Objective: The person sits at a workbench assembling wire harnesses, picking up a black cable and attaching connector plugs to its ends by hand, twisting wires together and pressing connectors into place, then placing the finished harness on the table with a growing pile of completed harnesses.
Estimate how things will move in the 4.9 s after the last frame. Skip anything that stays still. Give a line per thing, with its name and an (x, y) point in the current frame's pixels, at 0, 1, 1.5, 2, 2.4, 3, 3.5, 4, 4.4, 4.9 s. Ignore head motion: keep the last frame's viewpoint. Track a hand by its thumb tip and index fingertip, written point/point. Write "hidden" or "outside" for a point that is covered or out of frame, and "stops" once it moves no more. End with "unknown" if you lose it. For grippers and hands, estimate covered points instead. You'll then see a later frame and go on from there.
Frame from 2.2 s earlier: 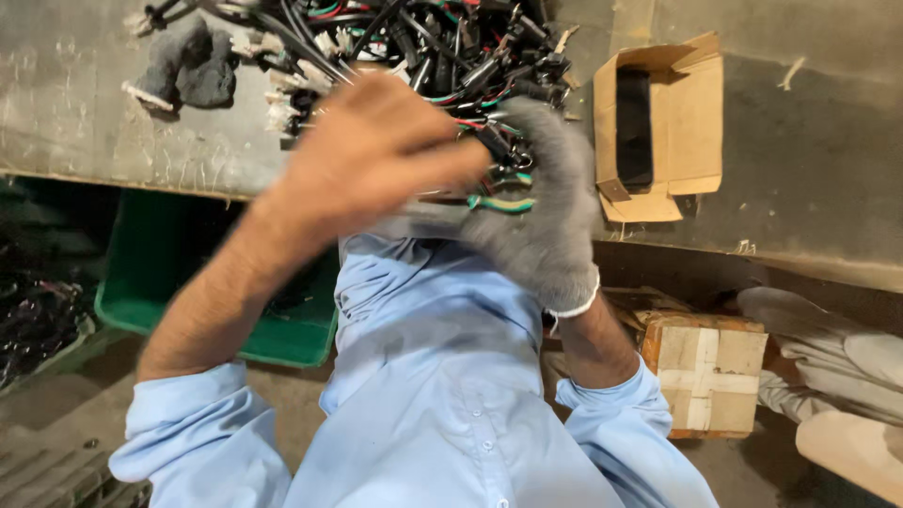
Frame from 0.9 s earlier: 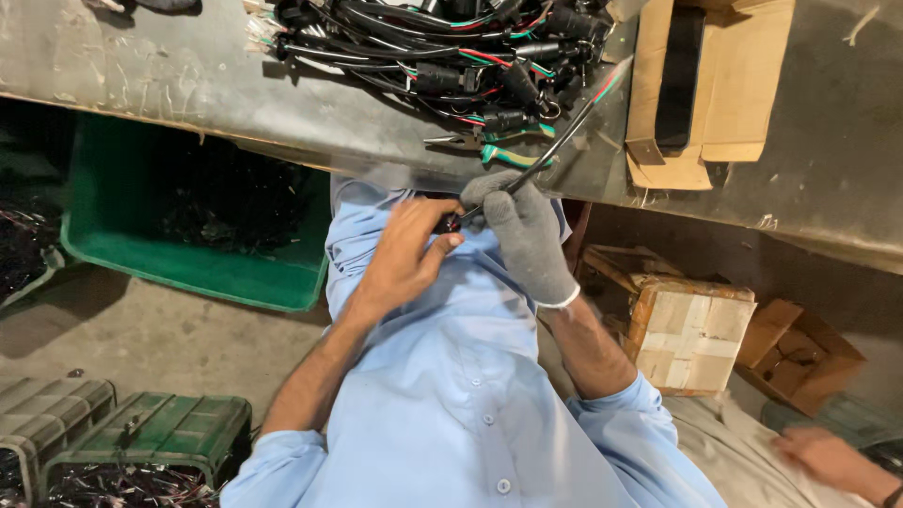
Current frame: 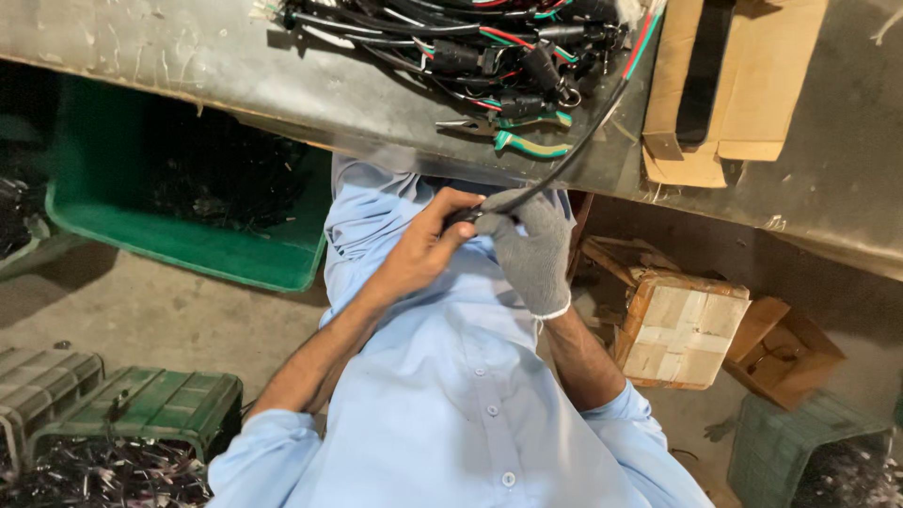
green-handled pliers: (502, 133) (499, 132) (512, 200) (498, 203) (508, 207) (474, 217) (482, 221) (478, 234) (473, 223) (465, 217)
black wire harness: (567, 161) (509, 123) (514, 167) (510, 168) (534, 160) (530, 175) (526, 173) (514, 155) stops
left hand: (473, 228)/(478, 207) (436, 181)/(440, 163) (448, 246)/(431, 217) (440, 241)/(424, 213) (464, 230)/(451, 202) (464, 234)/(454, 207) (457, 223)/(451, 202) (454, 215)/(441, 186) (451, 206)/(437, 171) (453, 205)/(436, 170)
right hand: (482, 219)/(490, 206) (484, 180)/(521, 140) (477, 197)/(467, 199) (466, 194)/(459, 195) (481, 192)/(477, 193) (463, 226)/(465, 196) (467, 225)/(471, 215) (462, 240)/(477, 229) (458, 234)/(474, 217) (447, 224)/(465, 214)

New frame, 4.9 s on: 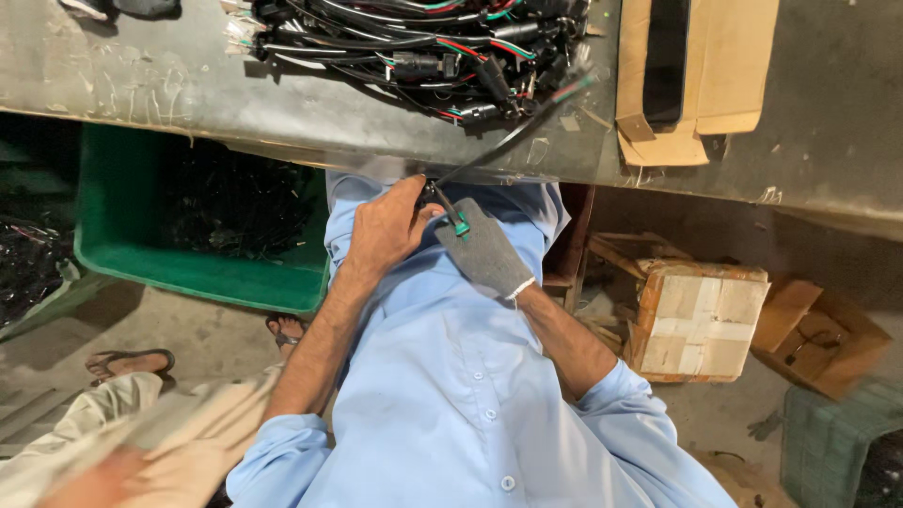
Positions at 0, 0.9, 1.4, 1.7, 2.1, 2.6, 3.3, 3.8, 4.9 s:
green-handled pliers: (459, 222) (475, 219) (506, 149) (510, 136) stops
black wire harness: hidden hidden hidden outside outside (465, 214) (498, 137) (546, 188) (514, 179)
left hand: (442, 210)/(422, 178) (452, 216)/(431, 189) (275, 162)/(226, 147) outside (442, 110)/(483, 115) (438, 216)/(405, 193) (417, 226)/(424, 182) (447, 233)/(437, 206) (455, 238)/(455, 215)
right hand: (440, 229)/(457, 218) (453, 230)/(461, 208) (472, 158)/(510, 120) (488, 146)/(532, 120) (503, 168)/(569, 127) (489, 226)/(486, 213) (473, 214)/(466, 202) (484, 213)/(476, 202) (462, 226)/(464, 217)

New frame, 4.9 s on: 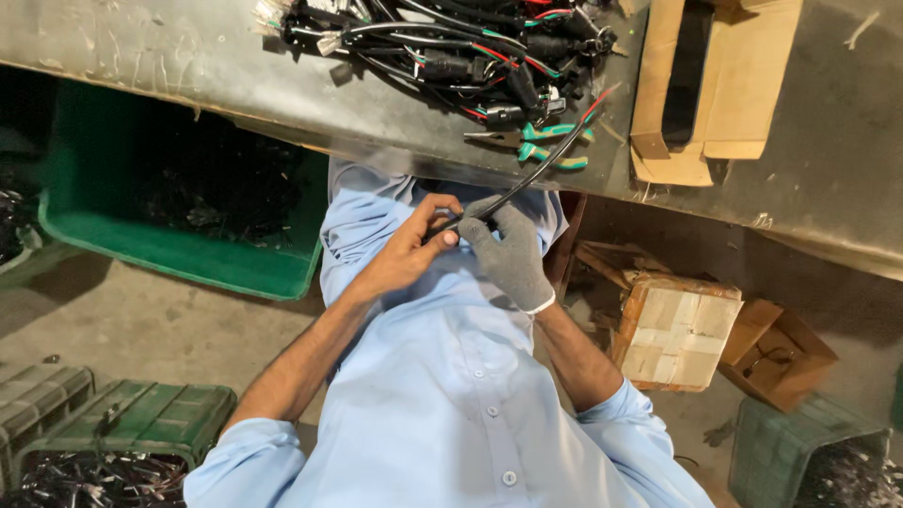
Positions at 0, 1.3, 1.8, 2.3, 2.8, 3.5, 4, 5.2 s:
green-handled pliers: (529, 144) (508, 213) (471, 231) (477, 227) (473, 238) (460, 222) (473, 226) (525, 139)
black wire harness: (522, 183) (522, 163) (521, 170) (524, 175) (508, 162) (514, 169) (520, 166) hidden
left hand: (459, 237)/(460, 214) (463, 237)/(448, 205) (459, 236)/(447, 210) (450, 230)/(449, 212) (453, 225)/(434, 195) (443, 215)/(431, 186) (456, 214)/(442, 185) outside
right hand: (467, 226)/(469, 217) (479, 195)/(471, 199) (456, 235)/(462, 203) (464, 232)/(463, 220) (460, 248)/(473, 232) (442, 228)/(455, 213) (454, 235)/(466, 217) (554, 136)/(618, 98)

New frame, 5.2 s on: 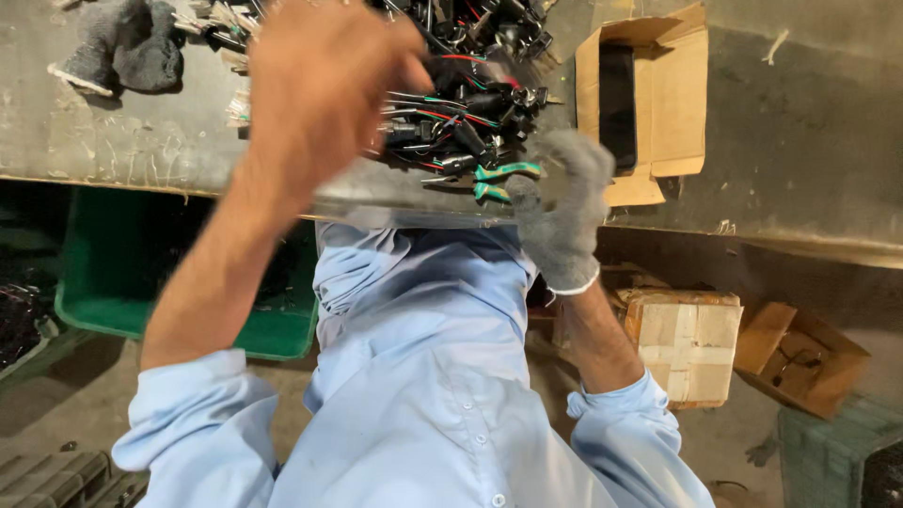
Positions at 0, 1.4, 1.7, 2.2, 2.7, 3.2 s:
black wire harness: (402, 59) (432, 263) (411, 247) (503, 194) (538, 214) (527, 205)
left hand: (396, 71)/(418, 56) (423, 260)/(427, 240) (297, 212)/(314, 214) (435, 266)/(440, 251) (424, 258)/(426, 245) (442, 272)/(440, 253)
right hand: (500, 178)/(550, 139) (452, 273)/(459, 279) (438, 264)/(442, 263) (459, 235)/(457, 226) (463, 253)/(456, 241) (453, 262)/(454, 237)

